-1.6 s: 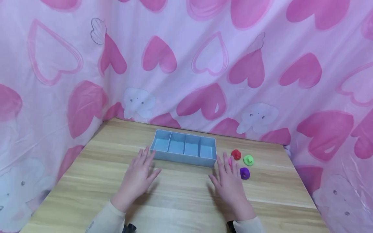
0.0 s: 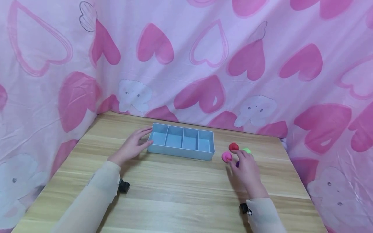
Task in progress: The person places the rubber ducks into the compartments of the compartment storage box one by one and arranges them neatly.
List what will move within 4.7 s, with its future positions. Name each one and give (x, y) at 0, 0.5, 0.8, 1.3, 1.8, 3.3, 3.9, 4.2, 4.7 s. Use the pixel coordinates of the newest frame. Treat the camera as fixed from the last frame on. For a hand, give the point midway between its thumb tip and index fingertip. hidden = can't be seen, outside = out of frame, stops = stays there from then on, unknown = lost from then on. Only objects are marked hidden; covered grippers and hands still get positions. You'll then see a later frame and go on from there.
pink rubber duck: (227, 157) (227, 157) (227, 157) (226, 156) (225, 154) (189, 133) (177, 133) (170, 132) (163, 131)
right hand: (232, 157) (230, 157) (229, 158) (228, 158) (226, 153) (190, 134) (176, 133) (170, 133) (161, 132)

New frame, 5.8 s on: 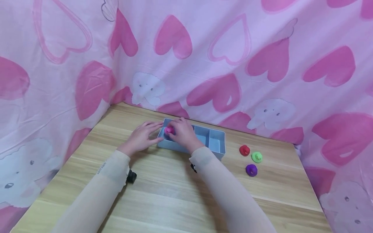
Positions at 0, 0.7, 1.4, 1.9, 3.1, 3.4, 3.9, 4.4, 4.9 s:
right hand: (167, 131) (168, 134) (168, 130) (173, 130) (205, 145) (212, 147) (222, 148) (242, 155) (253, 163)

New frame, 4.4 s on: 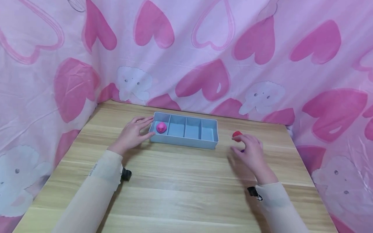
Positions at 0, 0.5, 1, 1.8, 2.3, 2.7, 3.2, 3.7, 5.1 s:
purple rubber duck: (245, 155) (245, 155) (245, 155) (245, 154) (243, 152) (241, 150) (235, 144) (229, 138) (193, 126)
right hand: (234, 143) (246, 150) (249, 154) (248, 155) (246, 153) (244, 151) (237, 146) (230, 139) (192, 127)

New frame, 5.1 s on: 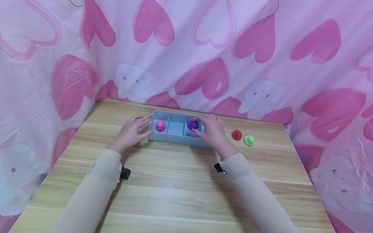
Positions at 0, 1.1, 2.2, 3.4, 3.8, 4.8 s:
purple rubber duck: (193, 125) (178, 122) (176, 127) stops
right hand: (192, 126) (176, 123) (173, 127) (176, 125) (184, 125) (207, 123)

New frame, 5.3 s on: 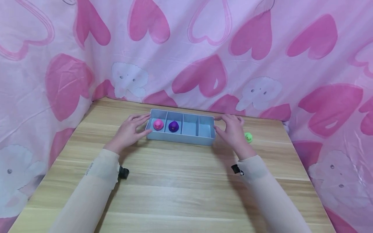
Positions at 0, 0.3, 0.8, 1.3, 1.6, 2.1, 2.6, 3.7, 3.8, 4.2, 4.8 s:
red rubber duck: (235, 132) (235, 132) (235, 132) (235, 132) (234, 132) (235, 132) (235, 132) (223, 123) (221, 122) (214, 120) (201, 121)
right hand: (215, 123) (222, 124) (232, 128) (238, 131) (237, 133) (237, 133) (237, 133) (224, 123) (222, 122) (215, 121) (201, 121)

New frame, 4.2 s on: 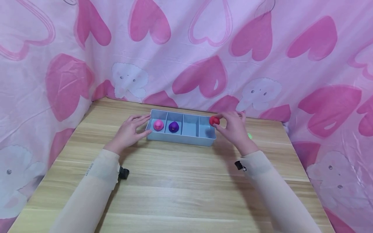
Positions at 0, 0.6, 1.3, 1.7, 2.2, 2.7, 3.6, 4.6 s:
red rubber duck: (214, 121) (201, 121) (191, 124) (189, 127) stops
right hand: (215, 121) (201, 122) (191, 125) (188, 127) (189, 128) (188, 128) (191, 125) (218, 121)

